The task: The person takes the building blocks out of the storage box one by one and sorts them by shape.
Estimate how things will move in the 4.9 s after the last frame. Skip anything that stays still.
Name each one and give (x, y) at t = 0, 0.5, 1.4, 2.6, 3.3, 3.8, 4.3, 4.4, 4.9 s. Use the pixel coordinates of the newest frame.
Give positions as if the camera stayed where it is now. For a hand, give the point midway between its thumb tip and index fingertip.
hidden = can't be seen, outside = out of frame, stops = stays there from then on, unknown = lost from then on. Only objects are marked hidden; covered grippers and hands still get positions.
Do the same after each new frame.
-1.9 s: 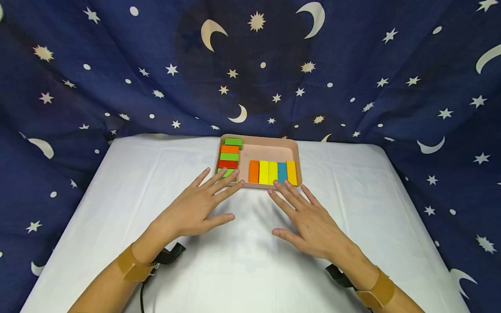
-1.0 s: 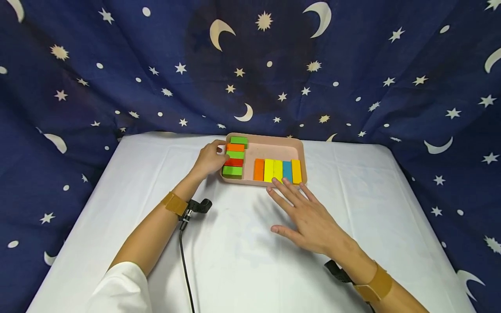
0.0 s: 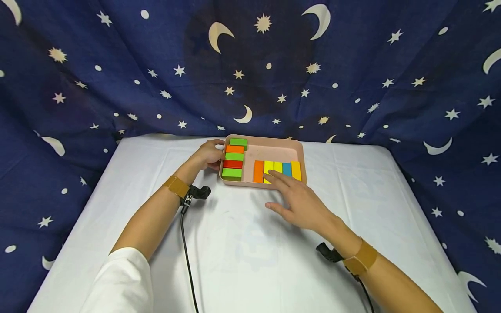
green rectangular block: (239, 142) (239, 142) (238, 143) (247, 141) (235, 180) (232, 201) stops
right hand: (273, 190) (265, 150) (250, 143) (260, 141) (248, 182) (244, 204) (243, 205) (243, 204) (255, 157)

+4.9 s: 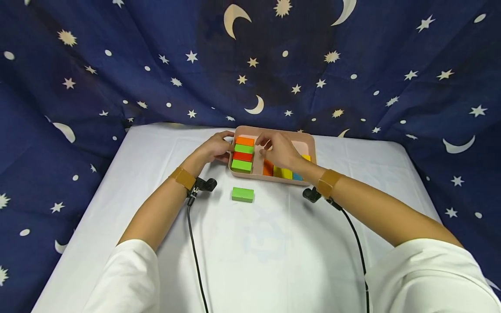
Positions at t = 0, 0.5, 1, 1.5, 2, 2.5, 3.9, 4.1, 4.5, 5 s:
orange rectangular block: (245, 142) (245, 141) (251, 140) (254, 140) (259, 142) (250, 190) (241, 209) (241, 206) stops
right hand: (267, 149) (259, 143) (262, 145) (268, 142) (273, 146) (263, 194) (256, 214) (256, 212) (256, 207) (264, 163)

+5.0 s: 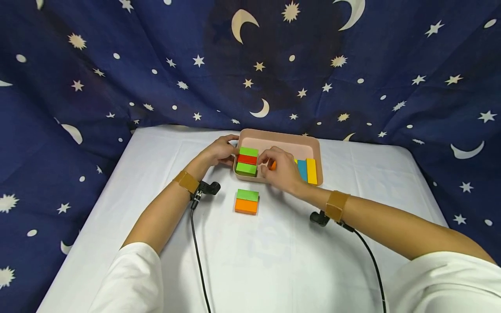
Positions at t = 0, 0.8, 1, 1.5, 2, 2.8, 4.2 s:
green rectangular block: (249, 152) (250, 151) (253, 151) (255, 151) (262, 145) (246, 228) (244, 215)
right hand: (269, 166) (265, 153) (267, 153) (267, 154) (274, 149) (260, 234) (256, 224)

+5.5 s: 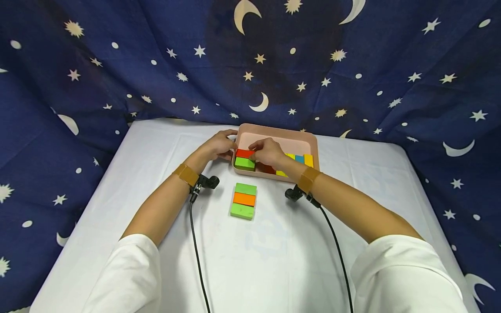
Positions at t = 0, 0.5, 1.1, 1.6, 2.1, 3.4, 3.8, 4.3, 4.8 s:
red rectangular block: (245, 154) (246, 151) (250, 149) (259, 146) (255, 186) (239, 229) (239, 222) (239, 218) (240, 217)
right hand: (257, 154) (260, 153) (263, 153) (272, 149) (270, 189) (254, 237) (256, 229) (258, 222) (265, 195)

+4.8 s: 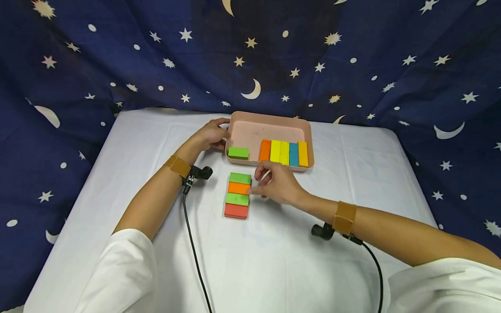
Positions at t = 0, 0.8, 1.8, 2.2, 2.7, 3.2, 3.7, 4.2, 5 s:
green rectangular block: (238, 152) (239, 153) (247, 145) (259, 160) (265, 212) (261, 227) (250, 226) (240, 224) (235, 219)
right hand: (260, 186) (252, 153) (261, 147) (274, 164) (279, 217) (276, 232) (264, 231) (256, 227) (252, 221)

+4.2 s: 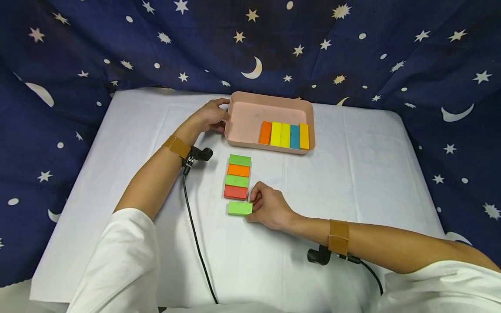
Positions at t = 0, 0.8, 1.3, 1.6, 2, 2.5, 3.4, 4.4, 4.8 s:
orange triangular block: (265, 132) (265, 132) (265, 132) (265, 132) (265, 132) (265, 133) (259, 130) (261, 123) (266, 123)
right hand: (256, 212) (252, 205) (251, 205) (261, 199) (280, 160) (275, 131) (266, 129) (267, 124) (272, 125)

